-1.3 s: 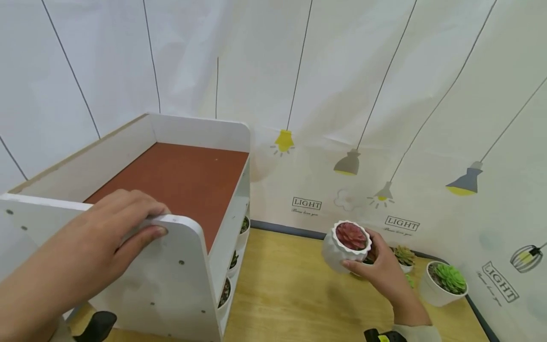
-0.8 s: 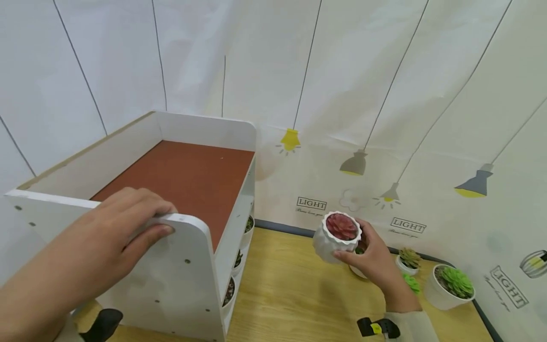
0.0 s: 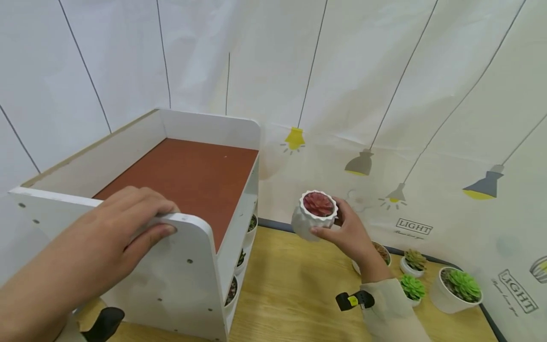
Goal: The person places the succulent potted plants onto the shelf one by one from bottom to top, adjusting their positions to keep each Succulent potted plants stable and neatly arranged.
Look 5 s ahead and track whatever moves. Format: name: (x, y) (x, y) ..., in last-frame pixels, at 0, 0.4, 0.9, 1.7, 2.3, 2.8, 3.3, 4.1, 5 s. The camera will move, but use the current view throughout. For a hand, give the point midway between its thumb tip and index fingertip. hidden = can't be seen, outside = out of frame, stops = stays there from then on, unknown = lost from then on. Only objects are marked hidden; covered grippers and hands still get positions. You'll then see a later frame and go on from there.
red succulent in textured white pot: (314, 215) (298, 209) (275, 202) (256, 201) (254, 197) stops
right hand: (316, 211) (300, 205) (279, 199) (260, 197) (253, 196) (250, 196) (252, 196) (251, 198) (290, 196)

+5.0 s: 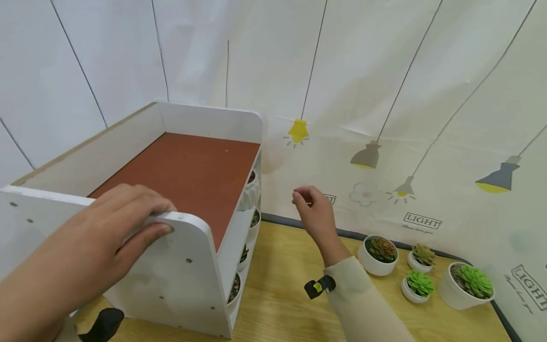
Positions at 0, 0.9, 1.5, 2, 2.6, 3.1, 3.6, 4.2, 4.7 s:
bright green succulent in small white pot: (417, 286) (417, 286) (417, 286) (417, 286) (430, 289) stops
right hand: (293, 191) (378, 233) (419, 246) (422, 256) (414, 264) (412, 269) (408, 275) stops

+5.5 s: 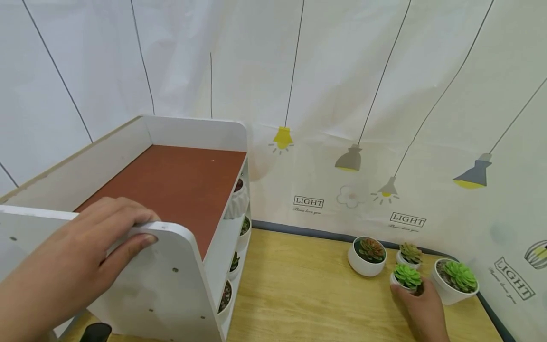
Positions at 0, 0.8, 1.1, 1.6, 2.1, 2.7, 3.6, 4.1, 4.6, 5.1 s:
bright green succulent in small white pot: (406, 279) (406, 274) (406, 273) (406, 270) (404, 268) (398, 265) (368, 255) (349, 249) (322, 243) (291, 234)
right hand: (396, 273) (398, 270) (398, 268) (396, 266) (394, 263) (388, 260) (360, 251) (343, 245) (317, 239) (288, 233)

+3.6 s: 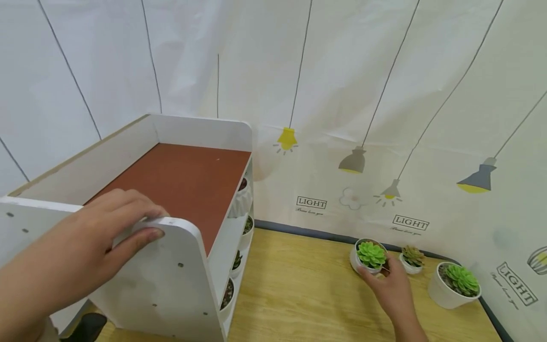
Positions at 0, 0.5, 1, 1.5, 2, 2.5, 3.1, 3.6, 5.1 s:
bright green succulent in small white pot: (370, 256) (351, 250) (324, 243) (293, 234) (266, 229) (250, 222) (240, 220) (237, 220) (229, 222)
right hand: (362, 253) (345, 246) (319, 240) (291, 233) (266, 228) (249, 223) (243, 224) (240, 224) (244, 227)

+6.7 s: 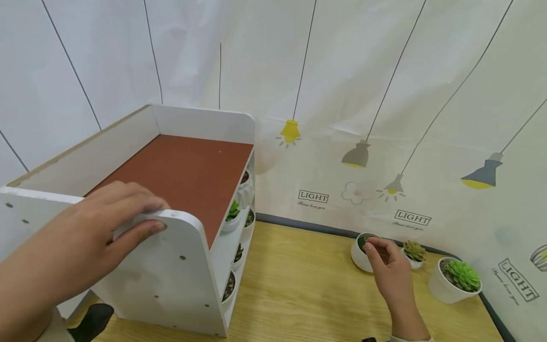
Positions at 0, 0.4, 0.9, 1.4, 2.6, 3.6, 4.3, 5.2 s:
right hand: (363, 237) (391, 242) (420, 248) (452, 254) (454, 272) (449, 271) unknown

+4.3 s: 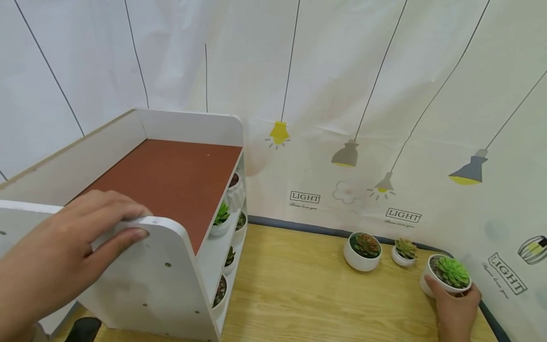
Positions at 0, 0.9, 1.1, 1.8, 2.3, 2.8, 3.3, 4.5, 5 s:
green succulent in large white pot: hidden (448, 276) (448, 275) (443, 270) (439, 266) (433, 264) (420, 261) (402, 253) (386, 253)

